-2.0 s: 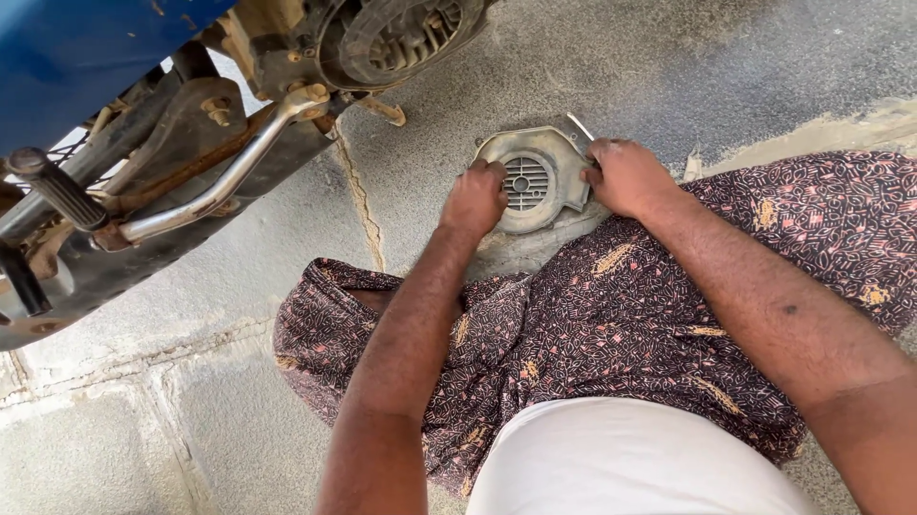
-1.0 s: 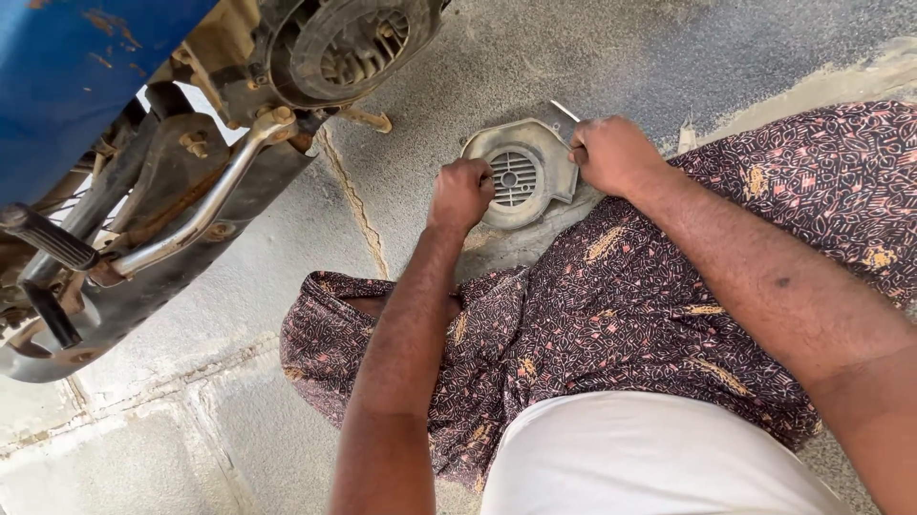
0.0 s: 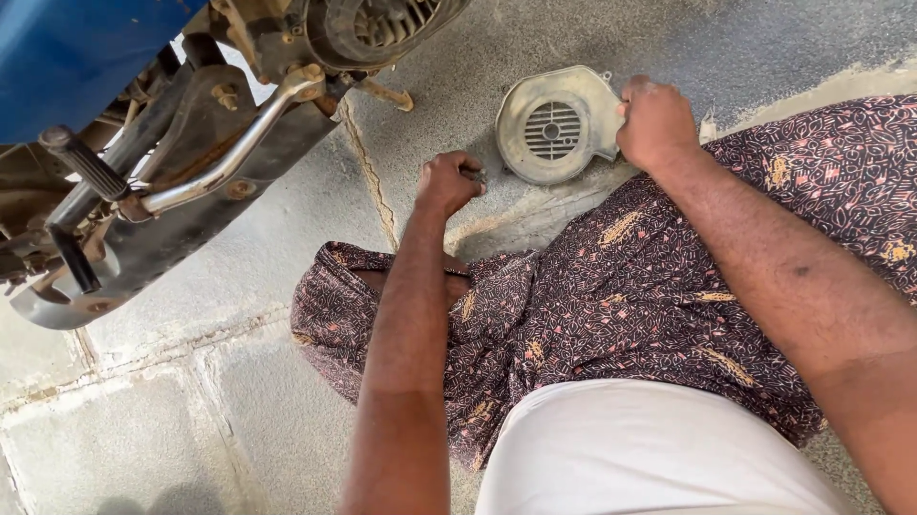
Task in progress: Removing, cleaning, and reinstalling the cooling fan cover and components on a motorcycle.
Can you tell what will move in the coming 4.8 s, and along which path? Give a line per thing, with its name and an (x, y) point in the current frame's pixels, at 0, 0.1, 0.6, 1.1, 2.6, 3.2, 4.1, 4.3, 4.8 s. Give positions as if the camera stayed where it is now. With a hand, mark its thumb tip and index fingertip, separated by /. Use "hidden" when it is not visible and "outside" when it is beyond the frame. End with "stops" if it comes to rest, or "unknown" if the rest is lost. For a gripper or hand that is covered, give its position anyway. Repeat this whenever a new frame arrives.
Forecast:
round grey fan cover with grille: (556, 126) (558, 124) (532, 126) (523, 147) (526, 127) (538, 160) (534, 170) (537, 168) (530, 147)
torn beige cleaning rag: hidden hidden hidden hidden outside (623, 36) (625, 43) (617, 50) (621, 38)
left hand: (485, 188)/(479, 170) (482, 173)/(479, 169) (441, 116)/(488, 125) (454, 113)/(494, 117) (458, 127)/(498, 111) (494, 141)/(521, 143) (494, 146)/(522, 162) (494, 145)/(523, 164) (490, 141)/(505, 145)
right hand: (626, 113)/(629, 108) (632, 113)/(630, 108) (610, 101)/(611, 95) (655, 46)/(671, 8) outside (539, 141)/(525, 121) (533, 165)/(516, 158) (536, 156)/(521, 145) (537, 173)/(526, 173)

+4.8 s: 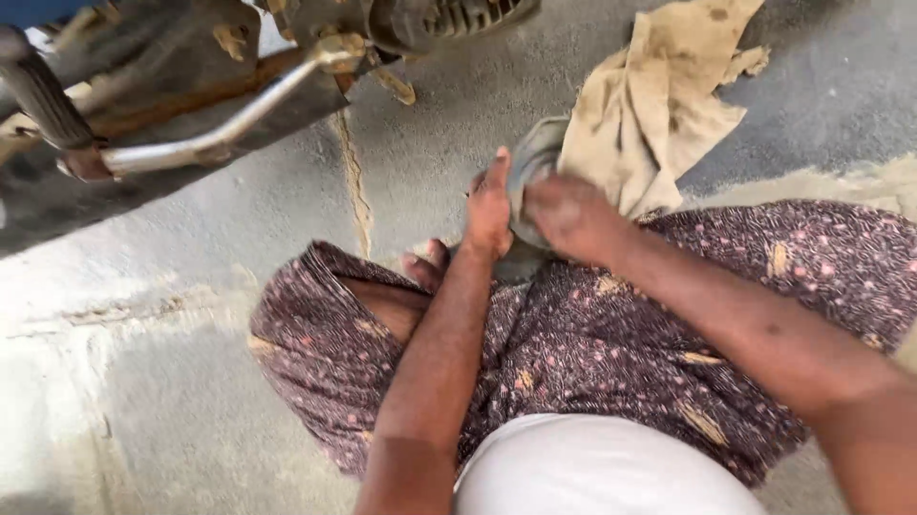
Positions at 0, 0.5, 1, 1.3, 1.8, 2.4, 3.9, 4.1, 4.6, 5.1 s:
round grey fan cover with grille: (533, 179) (534, 187) (535, 184) (537, 180) (553, 189) (550, 177) (557, 174) (555, 180) (551, 174) (550, 185)
torn beige cleaning rag: (656, 103) (650, 113) (647, 114) (655, 113) (667, 128) (644, 137) (676, 131) (674, 124) (674, 121) (662, 135)
left hand: (499, 165)/(505, 169) (502, 160)/(524, 175) (502, 161)/(516, 177) (500, 155)/(523, 162) (535, 172)/(546, 162) (508, 158)/(524, 159) (508, 157)/(543, 163) (500, 156)/(527, 165) (502, 157)/(523, 159) (508, 165)/(530, 165)
right hand: (545, 210)/(534, 207) (546, 226)/(533, 215) (551, 219)/(531, 210) (549, 230)/(536, 223) (546, 209)/(538, 182) (545, 228)/(532, 217) (546, 215)/(535, 212) (561, 237)/(545, 238) (546, 210)/(538, 203) (541, 202)/(532, 189)

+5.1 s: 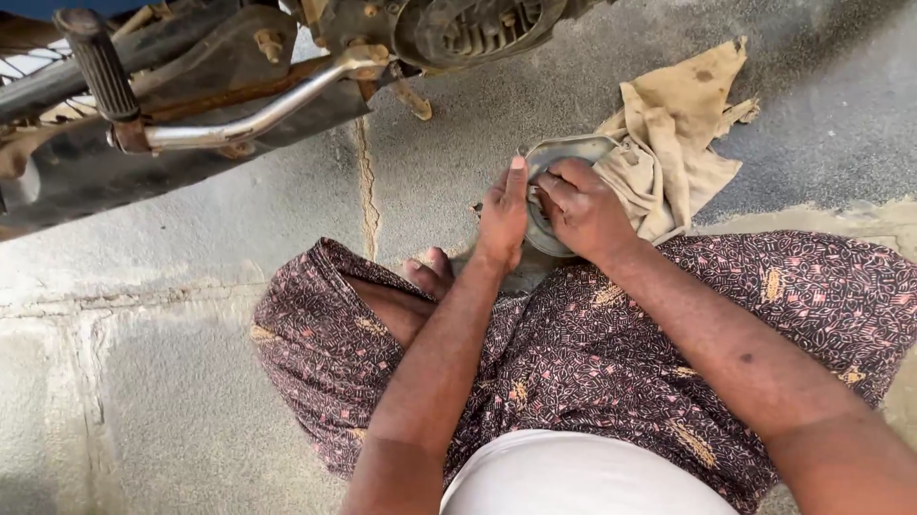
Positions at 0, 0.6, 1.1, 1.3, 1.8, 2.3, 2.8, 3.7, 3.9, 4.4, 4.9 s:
round grey fan cover with grille: (556, 186) (547, 184) (534, 166) (531, 164) (534, 166) (532, 168) (539, 164) (527, 149) (535, 153) (583, 145) (541, 169)
torn beige cleaning rag: (669, 140) (664, 139) (654, 142) (656, 137) (656, 139) (661, 137) (660, 140) (647, 150) (652, 146) (661, 148) (670, 135)
left hand: (516, 164)/(537, 166) (500, 154)/(512, 149) (491, 153)/(500, 154) (487, 154)/(495, 148) (492, 155)/(495, 145) (483, 159)/(493, 158) (494, 159)/(491, 149) (502, 151)/(482, 129) (503, 147)/(484, 125) (541, 171)/(561, 155) (519, 170)/(514, 158)
right hand: (546, 201)/(538, 187) (595, 176)/(587, 167) (545, 220)/(541, 213) (557, 203)/(553, 190) (563, 210)/(560, 202) (573, 216)/(559, 200) (584, 190)/(572, 176) (669, 117)/(664, 116) (652, 131)/(646, 127) (642, 142)/(633, 140) (580, 165)/(584, 124)

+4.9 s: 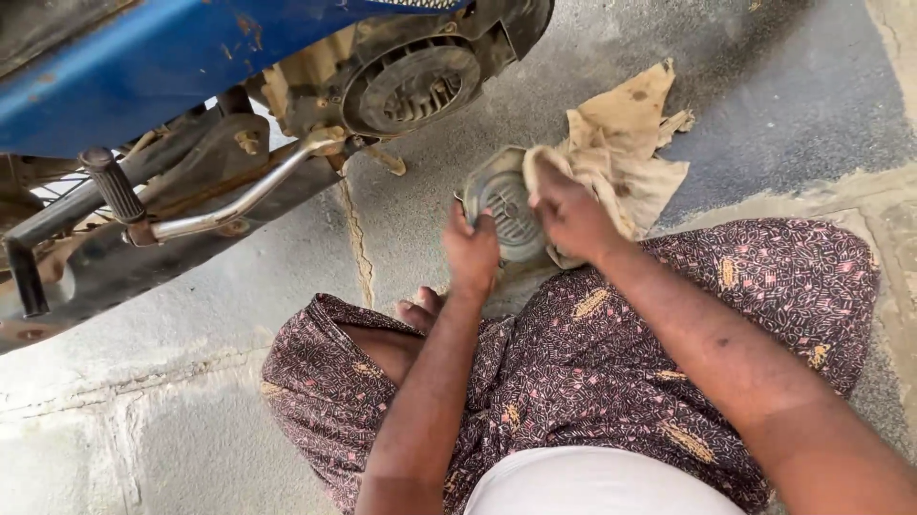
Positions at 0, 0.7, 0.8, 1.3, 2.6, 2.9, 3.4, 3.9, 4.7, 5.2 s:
round grey fan cover with grille: (506, 206) (516, 221) (512, 215) (499, 203) (505, 220) (508, 220) (505, 210) (507, 220) stops
torn beige cleaning rag: (613, 160) (610, 168) (609, 162) (609, 155) (602, 169) (600, 169) (592, 172) (595, 174) (607, 170) (614, 170)
left hand: (486, 210)/(480, 200) (500, 228)/(494, 207) (496, 225)/(489, 203) (472, 211)/(462, 195) (482, 225)/(471, 198) stops
right hand: (540, 198)/(537, 161) (553, 231)/(535, 179) (554, 232)/(541, 181) (556, 194)/(543, 168) (549, 231)/(530, 216) (557, 242)/(531, 209) (534, 264)/(520, 254) (537, 213)/(526, 198) (562, 233)/(537, 217) (551, 217)/(549, 217)

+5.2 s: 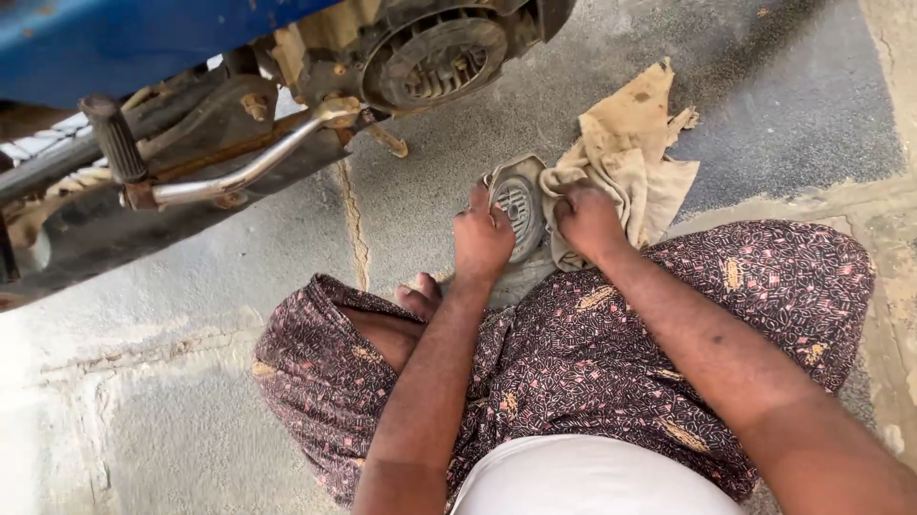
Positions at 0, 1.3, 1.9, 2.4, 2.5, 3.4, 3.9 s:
torn beige cleaning rag: (623, 162) (621, 162) (625, 154) (629, 162) (621, 155) (621, 175) (617, 181)
left hand: (494, 209)/(480, 178) (493, 213)/(484, 186) (511, 214)/(503, 184) (481, 205)/(469, 179) (487, 207)/(474, 184) (485, 204)/(484, 186) (480, 208)/(478, 195)
right hand: (556, 207)/(554, 207) (558, 187)/(561, 185) (556, 173)/(567, 160) (555, 180)/(558, 166) (552, 184)/(553, 168) (572, 180)/(569, 174) (567, 186)/(565, 172)

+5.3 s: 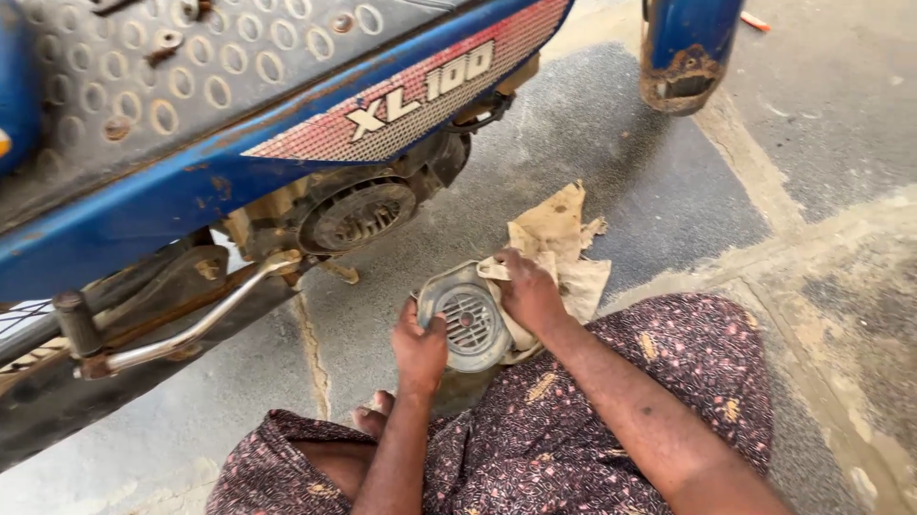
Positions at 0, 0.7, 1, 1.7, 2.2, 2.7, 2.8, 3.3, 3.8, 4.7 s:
round grey fan cover with grille: (464, 318) (466, 315) (470, 316) (466, 308) (458, 296) (470, 307) (471, 306) (461, 300) (457, 294) (455, 291)
left hand: (441, 315)/(438, 295) (440, 313)/(437, 297) (447, 311)/(441, 295) (444, 309)/(439, 290) (437, 301)/(424, 276) (440, 304)/(436, 288) (441, 304)/(437, 288) (430, 288)/(428, 284) stops
right hand: (507, 290)/(501, 256) (495, 283)/(494, 266) (491, 281)/(501, 265) (495, 288)/(507, 272) (500, 286)/(510, 270) (503, 276)/(511, 280) (509, 273)/(512, 279) (505, 280)/(495, 271) (501, 280)/(494, 271) (532, 276)/(530, 265)

